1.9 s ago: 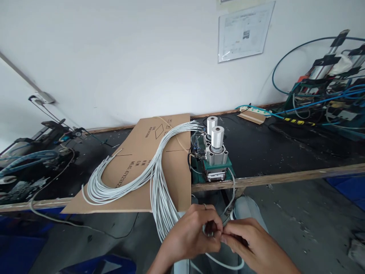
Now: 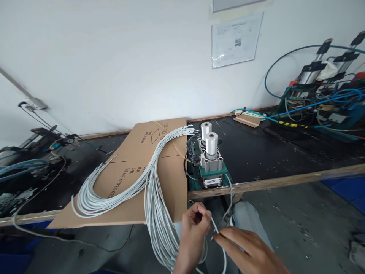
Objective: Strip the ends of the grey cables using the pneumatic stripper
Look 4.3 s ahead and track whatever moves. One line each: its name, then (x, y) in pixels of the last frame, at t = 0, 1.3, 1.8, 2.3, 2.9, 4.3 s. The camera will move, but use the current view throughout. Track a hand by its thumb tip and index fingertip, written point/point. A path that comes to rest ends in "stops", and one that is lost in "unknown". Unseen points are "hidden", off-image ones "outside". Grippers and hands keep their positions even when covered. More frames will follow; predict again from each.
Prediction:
bundle of grey cables: (153, 194) (153, 194) (153, 194) (153, 194) (156, 209) (159, 207)
single grey cable: (223, 250) (219, 220) (219, 220) (229, 232) (215, 250) hidden
left hand: (213, 207)/(205, 220) (208, 251)/(208, 256) (207, 250)/(210, 255) unknown
right hand: outside/(209, 231) (218, 196)/(212, 191) (218, 196)/(212, 191) (229, 220)/(221, 215) (228, 241)/(217, 225) (231, 259)/outside

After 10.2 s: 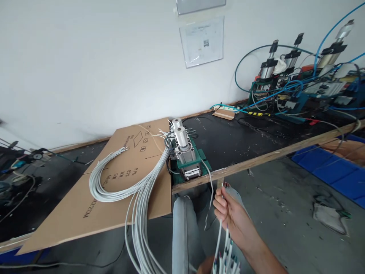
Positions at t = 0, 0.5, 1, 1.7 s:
single grey cable: (220, 227) (222, 220) (217, 215) (223, 224)
right hand: (224, 188)/(219, 195) (216, 208)/(215, 230) (212, 207)/(211, 227) (210, 218)/(226, 232)

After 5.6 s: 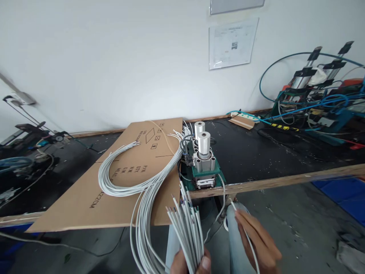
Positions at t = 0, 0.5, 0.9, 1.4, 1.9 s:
single grey cable: hidden hidden (225, 227) (234, 259) (237, 265)
right hand: (240, 225)/(239, 218) (247, 232)/(239, 224) (228, 216)/(228, 231) (220, 232)/(217, 246) (221, 235)/(223, 253)

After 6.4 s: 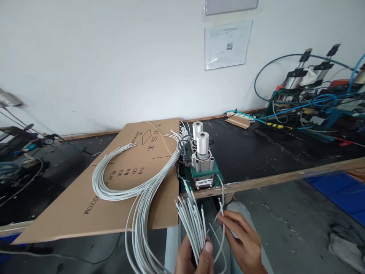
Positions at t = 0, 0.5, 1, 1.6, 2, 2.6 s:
single grey cable: hidden (221, 238) (231, 268) outside outside outside
right hand: (228, 224)/(218, 216) (222, 227)/(219, 235) unknown

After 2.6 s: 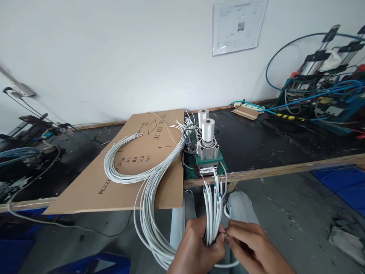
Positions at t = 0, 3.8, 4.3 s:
single grey cable: (236, 260) (215, 205) hidden
right hand: (224, 235)/(228, 256) (217, 194)/(208, 186) (237, 222)/(228, 211)

